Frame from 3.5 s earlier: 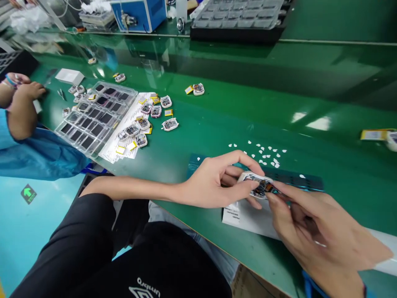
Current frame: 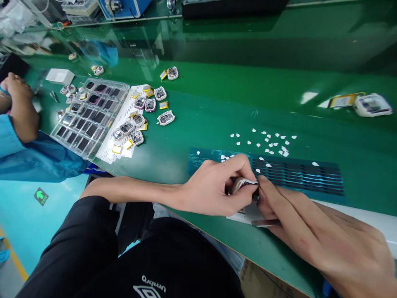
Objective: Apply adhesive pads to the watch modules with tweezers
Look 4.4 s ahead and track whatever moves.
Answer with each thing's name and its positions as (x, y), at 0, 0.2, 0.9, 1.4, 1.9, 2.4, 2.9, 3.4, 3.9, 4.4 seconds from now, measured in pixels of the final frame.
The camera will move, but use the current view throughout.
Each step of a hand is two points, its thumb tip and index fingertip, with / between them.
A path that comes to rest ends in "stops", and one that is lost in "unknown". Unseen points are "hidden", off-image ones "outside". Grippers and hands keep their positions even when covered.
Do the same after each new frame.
metal tweezers: (268, 223) (314, 227) (346, 226) (319, 197) (304, 190) (329, 182) (343, 192) (334, 191) (334, 190) (333, 183)
white watch module with yellow battery: (246, 187) (250, 191) (250, 199) (223, 187) (223, 188) (224, 188) (260, 186) (262, 190) (260, 191) (248, 164)
left hand: (256, 192)/(248, 184) (256, 192)/(249, 188) (268, 211)/(252, 204) (236, 198)/(230, 198) (233, 196)/(230, 196) (235, 197)/(229, 196) (261, 195)/(274, 179) (265, 206)/(279, 181) (261, 202)/(277, 182) (250, 162)/(248, 166)
right hand: (266, 204)/(265, 180) (274, 195)/(257, 183) (325, 180)/(286, 203) (302, 169)/(273, 201) (263, 181)/(261, 202) (292, 171)/(279, 192) (315, 172)/(295, 199) (311, 174)/(294, 203) (300, 173)/(284, 196) (288, 178)/(276, 178)

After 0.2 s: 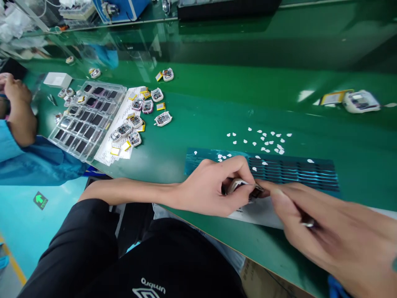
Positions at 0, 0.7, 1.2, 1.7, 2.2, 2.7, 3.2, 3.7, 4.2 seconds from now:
metal tweezers: (306, 222) (336, 220) (310, 192) (297, 186) (320, 178) (332, 187) (324, 186) (324, 186) (324, 179)
white watch module with yellow battery: (244, 189) (244, 196) (219, 186) (219, 187) (220, 187) (255, 183) (257, 188) (255, 188) (242, 163)
left hand: (251, 190)/(244, 186) (262, 208)/(247, 202) (232, 197)/(227, 196) (229, 194)/(227, 195) (231, 195)/(225, 194) (255, 192)/(268, 176) (260, 203)/(273, 178) (256, 200)/(271, 179) (244, 160)/(242, 164)
right hand: (268, 192)/(251, 181) (315, 176)/(280, 200) (293, 166)/(267, 198) (257, 179)/(257, 200) (284, 168)/(274, 189) (306, 169)/(288, 196) (302, 170)/(288, 199) (292, 170)/(278, 193) (282, 175)/(270, 175)

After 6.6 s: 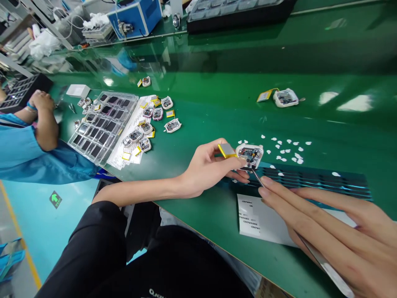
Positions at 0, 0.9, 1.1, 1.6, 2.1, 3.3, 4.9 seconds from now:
metal tweezers: (304, 240) (323, 241) (339, 244) (361, 267) (349, 265) hidden (328, 253)
white watch module with yellow battery: (249, 155) (259, 160) (257, 159) (213, 91) (200, 92) stops
white watch module with yellow battery: (286, 98) (286, 98) (286, 98) (286, 98) (291, 92) (271, 190) (265, 202)
left hand: (274, 162)/(233, 161) (287, 170)/(243, 162) (285, 175)/(244, 163) (212, 92)/(215, 87) (262, 97)/(259, 94) (274, 185)/(288, 178) (281, 206)/(279, 203)
right hand: (293, 223)/(268, 194) (293, 225)/(283, 200) (304, 222)/(296, 195) (300, 202)/(344, 211) (300, 207)/(315, 207) unknown

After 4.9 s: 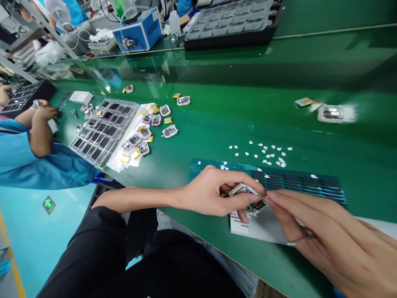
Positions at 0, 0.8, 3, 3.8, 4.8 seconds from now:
metal tweezers: (299, 241) (279, 214) (267, 227) (293, 195) (287, 198)
white watch module with yellow battery: (248, 198) (248, 196) (244, 195) (251, 199) (243, 214)
left hand: (263, 202)/(263, 201) (253, 192)/(262, 180) (255, 198)/(246, 191) (266, 206)/(259, 195) (241, 224)/(239, 224)
right hand: (278, 205)/(277, 187) (288, 196)/(278, 177) (280, 215)/(249, 196) (263, 191)/(264, 203) (270, 195)/(257, 218)

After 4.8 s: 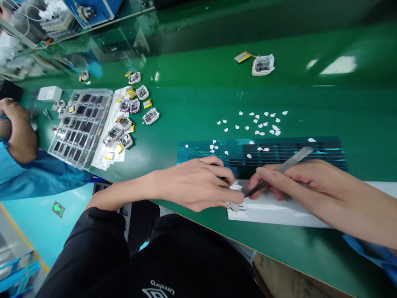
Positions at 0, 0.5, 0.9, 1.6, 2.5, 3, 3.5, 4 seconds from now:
metal tweezers: (279, 171) hidden hidden (300, 166) (304, 161) (305, 157) (315, 195) (338, 208)
white watch module with yellow battery: (234, 194) (226, 178) (238, 178) (237, 181) (224, 151) (236, 180) (237, 187) (214, 125)
left hand: (232, 205)/(232, 204) (240, 182)/(243, 183) (239, 191)/(262, 174) (237, 194)/(263, 171) (227, 148)/(234, 150) (223, 174)/(233, 176) (227, 180)/(238, 188) (217, 125)/(217, 130)

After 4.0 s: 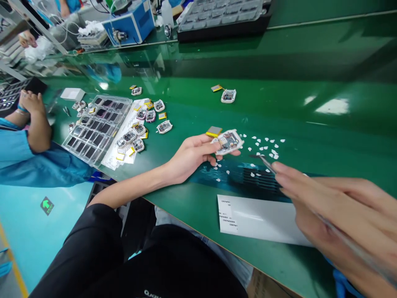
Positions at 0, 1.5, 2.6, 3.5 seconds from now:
metal tweezers: (323, 219) (273, 221) (286, 232) hidden
white watch module with yellow battery: (227, 142) (228, 155) (186, 93) (175, 96)
white watch module with yellow battery: (228, 96) (228, 96) (228, 96) (248, 141)
left hand: (228, 143)/(227, 147) (249, 161)/(227, 154) (185, 95)/(187, 82) (262, 141)/(238, 129)
right hand: (304, 215)/(279, 182) (264, 213)/(244, 188) (262, 199)/(260, 194) unknown

